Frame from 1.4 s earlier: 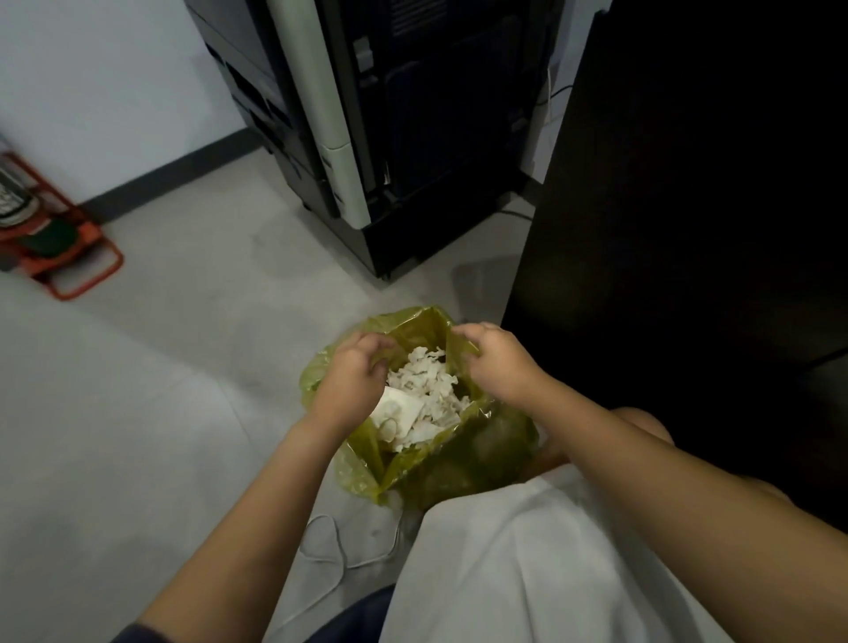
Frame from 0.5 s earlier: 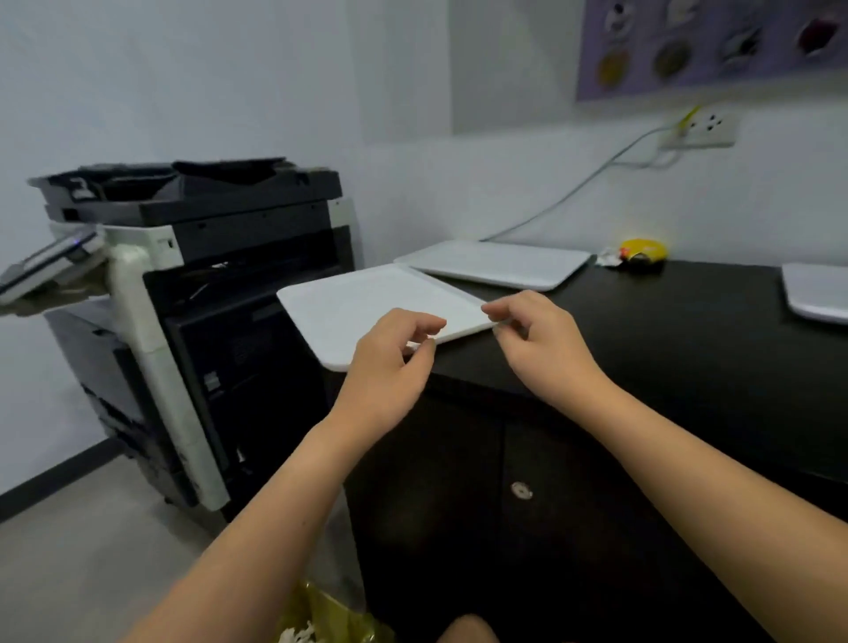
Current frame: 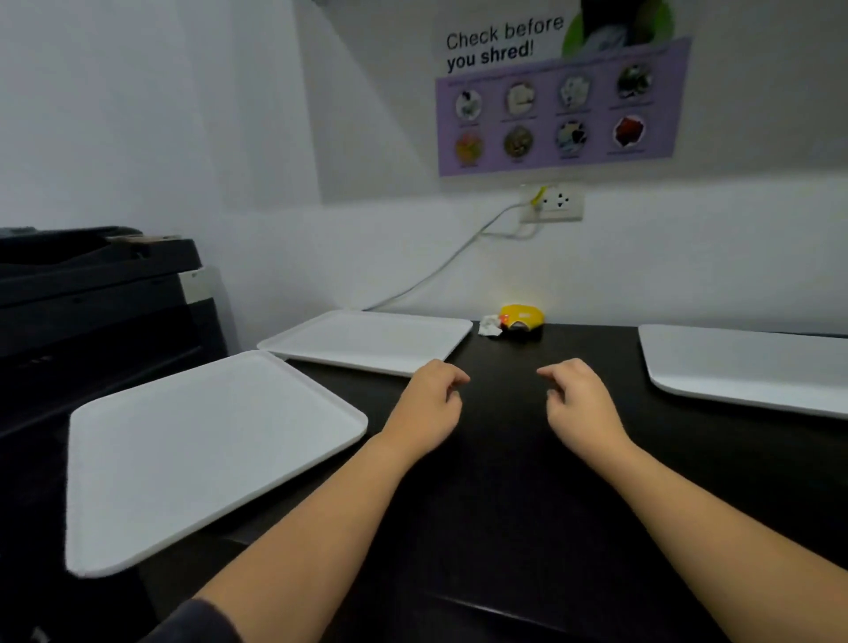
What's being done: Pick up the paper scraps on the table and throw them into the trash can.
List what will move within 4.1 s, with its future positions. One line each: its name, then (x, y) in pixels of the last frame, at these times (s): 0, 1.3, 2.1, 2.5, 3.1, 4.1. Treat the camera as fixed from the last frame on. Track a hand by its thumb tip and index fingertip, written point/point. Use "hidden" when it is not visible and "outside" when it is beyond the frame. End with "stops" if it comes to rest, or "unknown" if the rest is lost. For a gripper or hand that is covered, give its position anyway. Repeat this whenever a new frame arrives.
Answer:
crushed yellow paper cup: (522, 318) (527, 324) (432, 389) (150, 629) outside outside
crumpled white paper scrap: (489, 325) (491, 338) (388, 474) outside outside hidden
left hand: (450, 390)/(467, 376) (489, 335)/(489, 325) (400, 480)/(397, 454) outside outside (134, 545)/(156, 518)
right hand: (550, 388)/(535, 367) (543, 333)/(535, 329) (475, 464)/(456, 459) outside outside (219, 503)/(188, 487)

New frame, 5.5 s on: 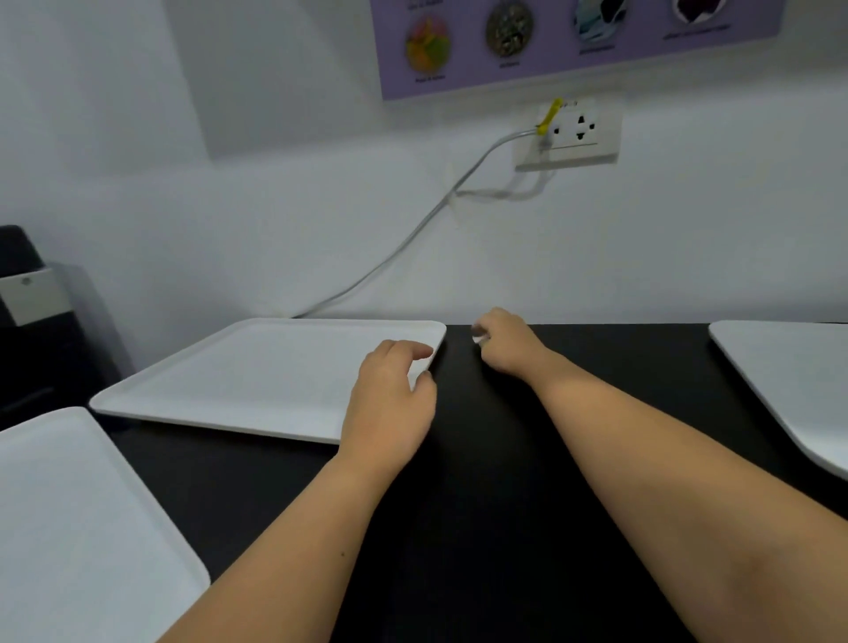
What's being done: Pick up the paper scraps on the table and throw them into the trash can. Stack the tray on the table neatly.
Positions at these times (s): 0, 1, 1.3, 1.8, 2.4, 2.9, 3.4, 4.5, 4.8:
white rectangular tray: (60, 537) (60, 537) (60, 537) (60, 537) (60, 537) outside outside outside outside
left hand: (421, 367)/(431, 340) outside unknown
right hand: (491, 343)/(476, 342) outside unknown

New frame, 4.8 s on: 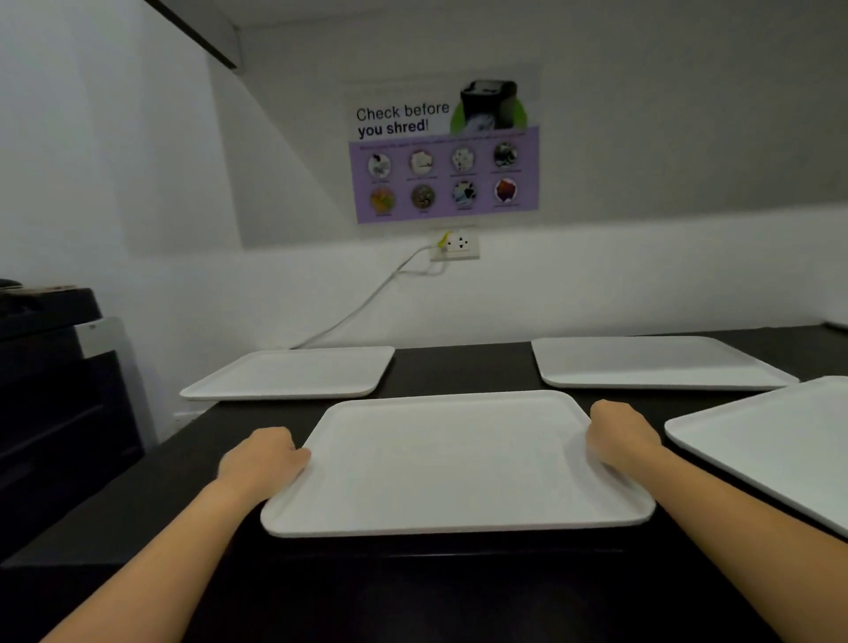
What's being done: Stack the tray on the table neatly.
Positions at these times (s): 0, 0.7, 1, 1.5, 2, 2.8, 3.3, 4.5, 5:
white rectangular tray: (453, 460) (475, 481) stops
white rectangular tray: (788, 444) (788, 444) (788, 444) outside (809, 442) (489, 430) (458, 450) (460, 473) (460, 473)
left hand: (298, 444)/(290, 458) (383, 406)/(374, 398) (515, 398)/(509, 400) (764, 474)/(752, 493) (605, 395)/(612, 407) (349, 416)/(352, 420) (310, 443)/(319, 450) (522, 368)/(512, 365) (545, 360)/(536, 372)
right hand: (609, 427)/(604, 436) (623, 402)/(639, 414) (747, 402)/(760, 416) outside outside (656, 413)/(650, 425) (623, 435)/(618, 436) (707, 374)/(704, 364) (746, 363)/(766, 368)

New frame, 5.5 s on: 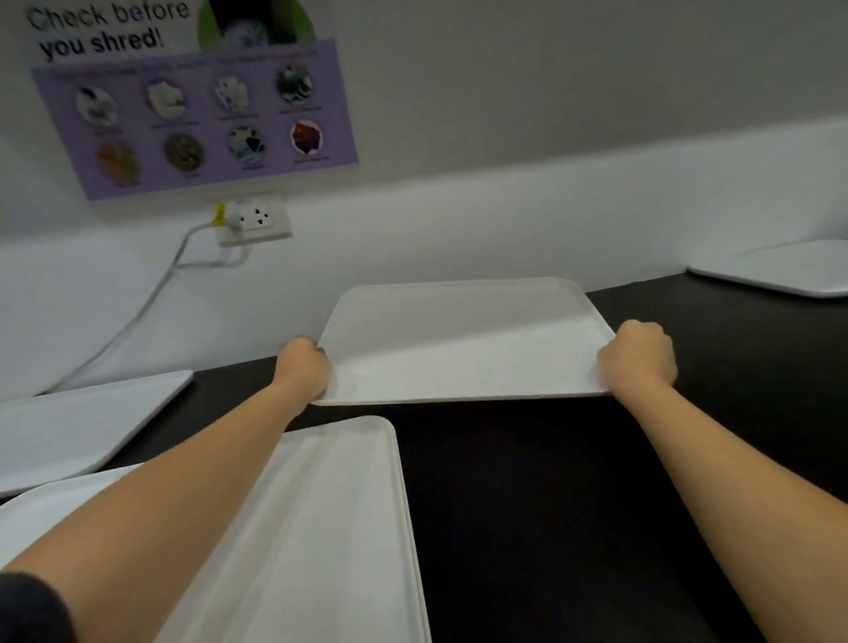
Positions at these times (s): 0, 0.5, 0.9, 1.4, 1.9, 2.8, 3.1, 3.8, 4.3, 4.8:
white rectangular tray: (464, 342) (306, 386) (135, 528) (142, 588) (153, 578) (118, 603) stops
white rectangular tray: (73, 427) (73, 427) (73, 427) (73, 427) (73, 427) (73, 427) (87, 441) (111, 447) (172, 461) (261, 541)
left hand: (315, 352)/(319, 360) (66, 423)/(79, 447) outside outside outside outside outside outside outside outside
right hand: (618, 351)/(624, 350) (516, 377)/(523, 370) (424, 482)/(432, 461) (417, 545)/(404, 575) (406, 542)/(408, 549) (106, 425)/(87, 435) (120, 427)/(112, 433) (139, 390)/(148, 397) (234, 398)/(243, 398) (378, 510)/(393, 503)

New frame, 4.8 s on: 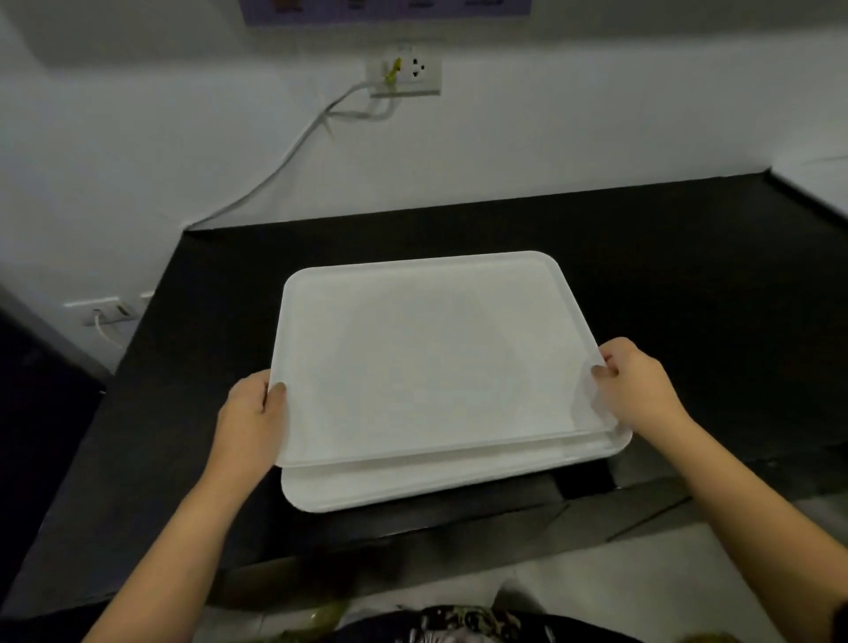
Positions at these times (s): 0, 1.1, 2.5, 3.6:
white rectangular tray: hidden hidden (314, 370) (292, 323)
white rectangular tray: hidden hidden (313, 367) (292, 320)
white rectangular tray: (450, 473) hidden (307, 359) (286, 311)
white rectangular tray: (435, 358) (426, 366) (279, 276) (259, 236)
left hand: (278, 381)/(297, 393) (258, 420)/(270, 401) (156, 315)/(169, 303) (154, 278)/(173, 272)
right hand: (595, 365)/(596, 360) (575, 373)/(567, 370) (421, 287)/(407, 292) (389, 245)/(384, 248)

